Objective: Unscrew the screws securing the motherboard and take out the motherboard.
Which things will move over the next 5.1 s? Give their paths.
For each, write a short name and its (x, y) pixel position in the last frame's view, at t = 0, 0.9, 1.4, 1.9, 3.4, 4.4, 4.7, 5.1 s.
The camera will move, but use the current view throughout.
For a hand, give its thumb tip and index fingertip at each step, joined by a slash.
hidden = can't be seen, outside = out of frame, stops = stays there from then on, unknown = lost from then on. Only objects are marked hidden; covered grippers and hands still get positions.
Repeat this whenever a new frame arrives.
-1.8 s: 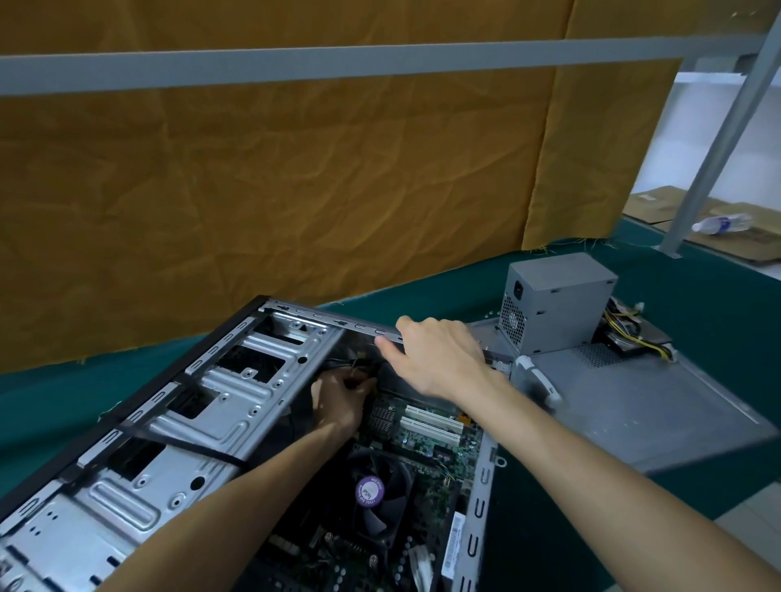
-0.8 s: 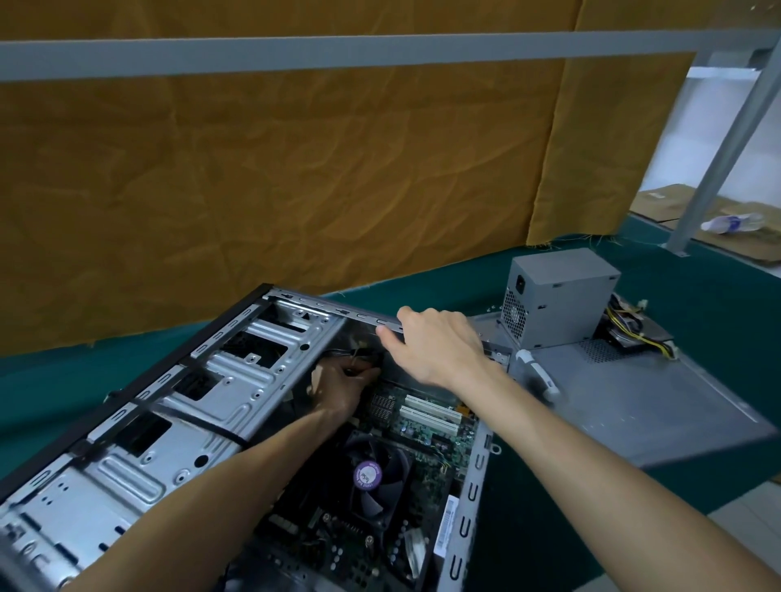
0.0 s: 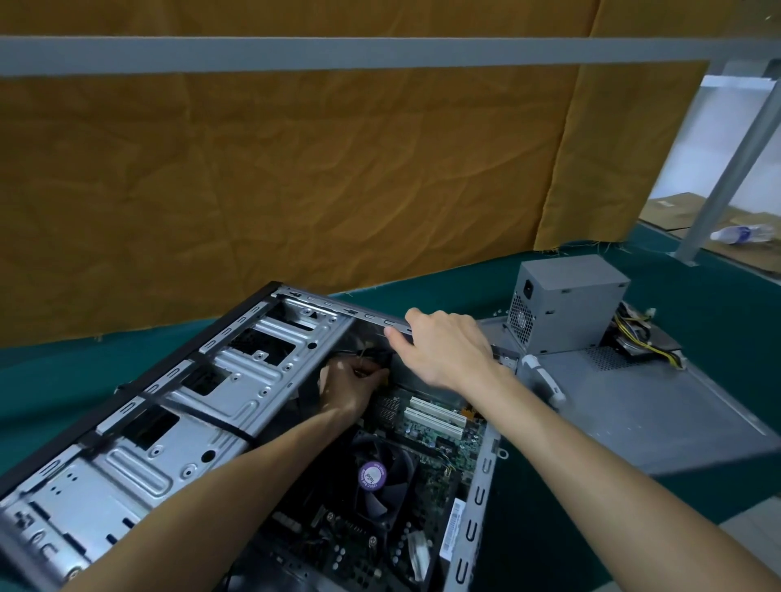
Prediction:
open computer case: (281, 454) (278, 450) (286, 443) (292, 438) (287, 448) (289, 469) (280, 483) (267, 483)
green motherboard with CPU fan: (375, 482) (375, 482) (375, 482) (375, 482) (375, 482) (356, 490) stops
black cable with yellow connector: (364, 359) (361, 375) (346, 319) (310, 333) stops
left hand: (391, 371)/(387, 373) (380, 382)/(391, 390) (335, 351)/(340, 300) (333, 356)/(366, 298) (418, 385)/(406, 388) (384, 522)/(391, 439) (386, 518)/(390, 445) (426, 460)/(393, 410)
right hand: (388, 323)/(417, 332) (373, 356)/(378, 377) (394, 299)/(390, 303) (399, 364)/(391, 299) (422, 303)/(407, 312) (435, 358)/(480, 347) (421, 405)/(440, 428) (432, 400)/(443, 437)

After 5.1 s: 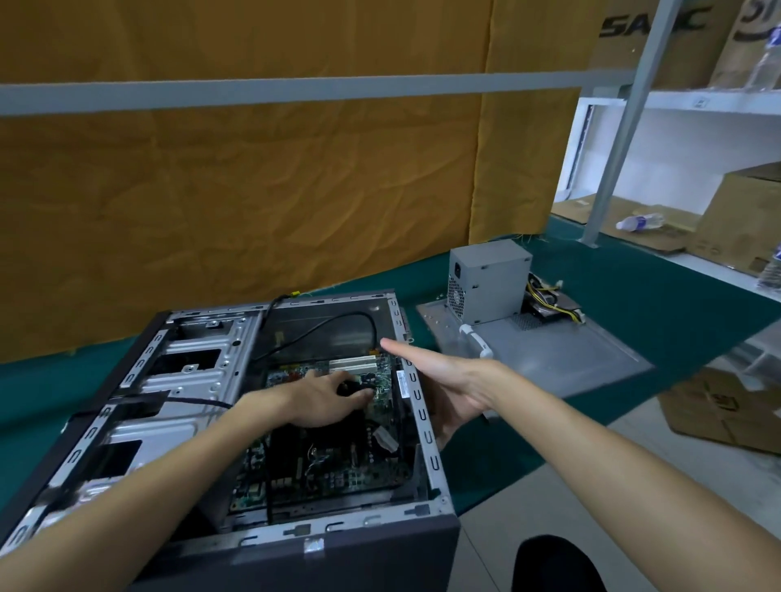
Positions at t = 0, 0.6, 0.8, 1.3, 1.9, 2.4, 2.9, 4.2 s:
open computer case: (250, 427) (231, 434) (235, 430) (239, 433) (240, 437) (249, 434) (246, 433) (259, 431)
green motherboard with CPU fan: (330, 437) (328, 437) (330, 434) (327, 432) (326, 441) (325, 438) (309, 450) (316, 454)
left hand: (377, 396)/(352, 372) (373, 409)/(335, 377) (372, 409)/(334, 376) (372, 404)/(334, 378) (358, 417)/(320, 386) (354, 410)/(310, 382) (331, 428)/(294, 397) (372, 391)/(350, 378)
right hand: (375, 345)/(393, 387) (380, 350)/(400, 401) (380, 351)/(398, 402) (381, 352)/(393, 408) (385, 347)/(395, 372) (382, 339)/(399, 300) (391, 336)/(401, 304) (381, 297)/(380, 282)

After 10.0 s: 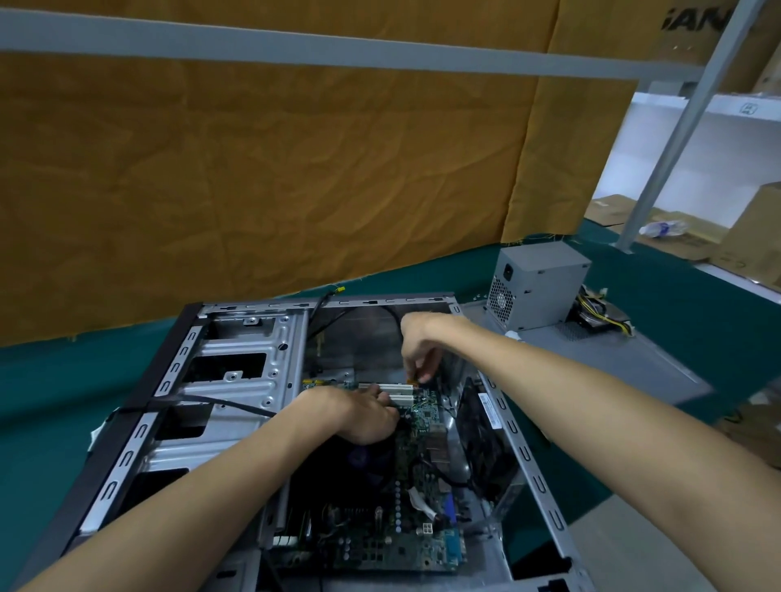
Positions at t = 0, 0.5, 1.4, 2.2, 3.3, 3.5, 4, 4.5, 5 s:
green motherboard with CPU fan: (365, 476) (364, 477) (364, 475) (363, 472) (369, 460) stops
black cable with orange connector: (378, 306) (378, 307) (424, 336) (365, 304) (358, 313) stops
left hand: (370, 420)/(380, 404) (375, 414)/(379, 405) (384, 399)/(373, 396) (387, 407)/(387, 398) (387, 480)/(381, 414) stops
right hand: (410, 375)/(418, 371) (422, 361)/(416, 359) (435, 327)/(428, 334) (389, 315)/(401, 287) (422, 382)/(421, 387) (408, 398)/(419, 392) (411, 403)/(420, 393) (409, 402)/(417, 389) (409, 392)/(414, 383)

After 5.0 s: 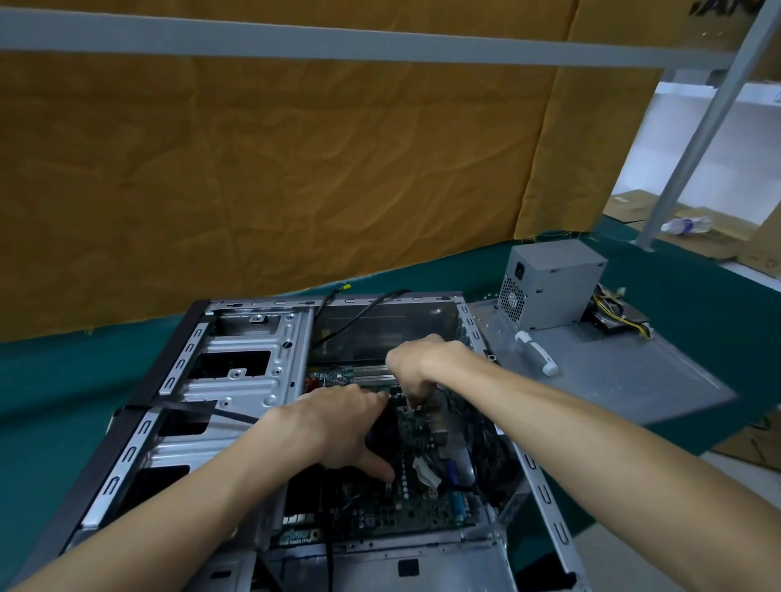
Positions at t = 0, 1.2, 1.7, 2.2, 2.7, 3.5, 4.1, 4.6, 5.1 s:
left hand: (392, 477)/(378, 404) (397, 475)/(385, 386) (392, 475)/(377, 420) (392, 475)/(370, 420) (444, 486)/(436, 461) (442, 474)/(420, 466) (453, 476)/(430, 465) (451, 474)/(426, 465) (444, 469)/(421, 464)
right hand: (415, 392)/(419, 383) (423, 365)/(422, 369) (425, 460)/(428, 452) (442, 430)/(439, 437) (451, 337)/(436, 334) (431, 328)/(430, 326) stops

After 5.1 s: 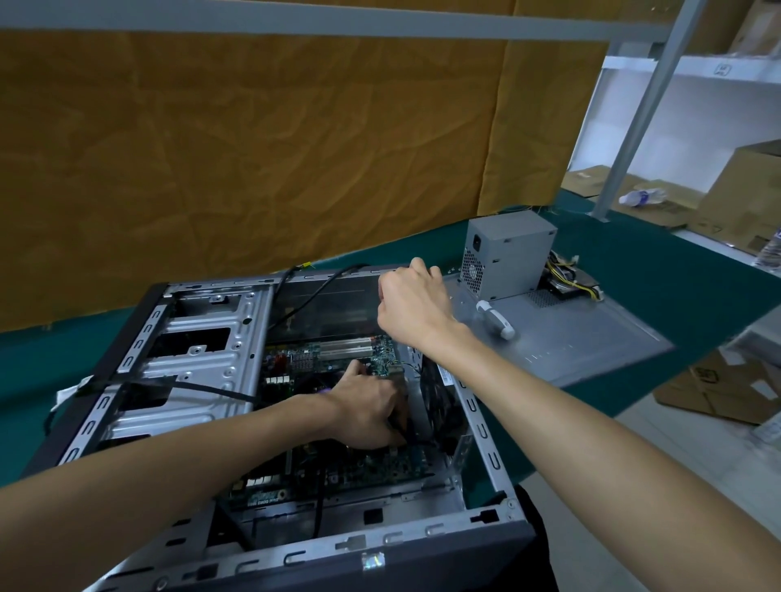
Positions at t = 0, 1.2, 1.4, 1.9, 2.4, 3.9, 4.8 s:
open computer case: (276, 419) (276, 419) (276, 419) (276, 419) (284, 409) (307, 402) (316, 409)
short black fan cable: (400, 430) (399, 422) (398, 417) (405, 422) (322, 493) stops
left hand: (405, 428)/(383, 425) (399, 421)/(387, 423) (401, 425)/(402, 424) (342, 429)/(327, 379) (274, 374)/(261, 316) (286, 328)/(304, 301) (179, 315)/(201, 314)
right hand: (390, 299)/(391, 298) (392, 299)/(390, 300) (389, 297)/(388, 297) (376, 407)/(388, 395) (362, 302)/(363, 265) (432, 333)/(423, 265) (273, 393)/(274, 398)

